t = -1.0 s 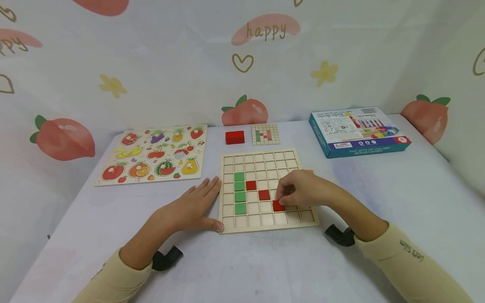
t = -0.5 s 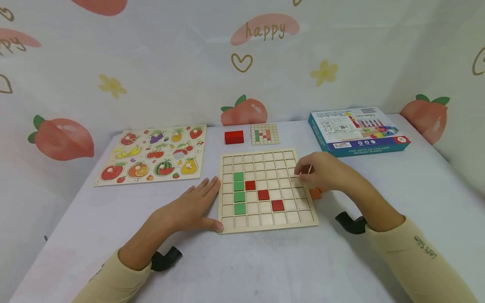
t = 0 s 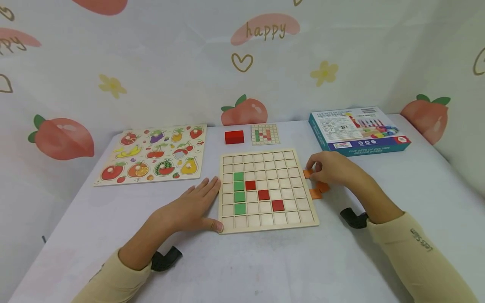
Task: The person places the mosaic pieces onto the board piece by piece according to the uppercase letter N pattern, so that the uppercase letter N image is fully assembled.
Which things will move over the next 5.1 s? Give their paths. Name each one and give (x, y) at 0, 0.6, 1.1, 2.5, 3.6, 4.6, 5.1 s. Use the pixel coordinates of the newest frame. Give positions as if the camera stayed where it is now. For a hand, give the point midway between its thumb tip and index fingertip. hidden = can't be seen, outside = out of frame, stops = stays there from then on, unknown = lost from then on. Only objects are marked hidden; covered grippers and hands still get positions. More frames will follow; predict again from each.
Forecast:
orange square tile: (308, 173) (308, 174) (309, 174) (275, 195) stops
right hand: (307, 176) (309, 176) (309, 173) (277, 195) (282, 208) stops

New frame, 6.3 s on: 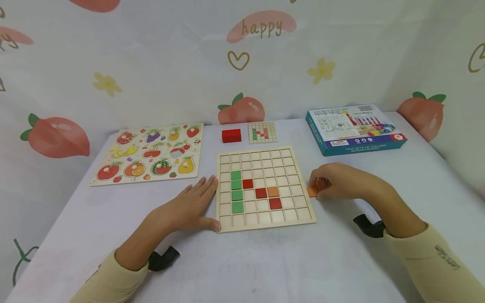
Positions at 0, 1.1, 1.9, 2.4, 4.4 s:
orange square tile: (312, 191) (311, 194) (285, 179) (271, 180) (271, 182)
right hand: (312, 196) (311, 196) (285, 178) (271, 179) (312, 186)

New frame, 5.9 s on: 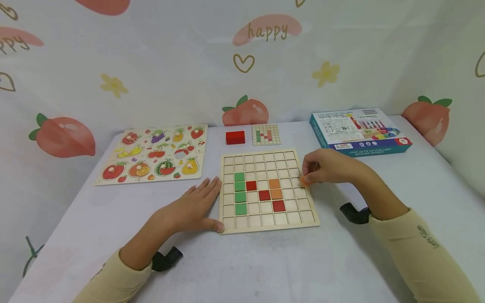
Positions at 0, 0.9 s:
orange square tile: (305, 181) (277, 175)
right hand: (303, 181) (276, 173)

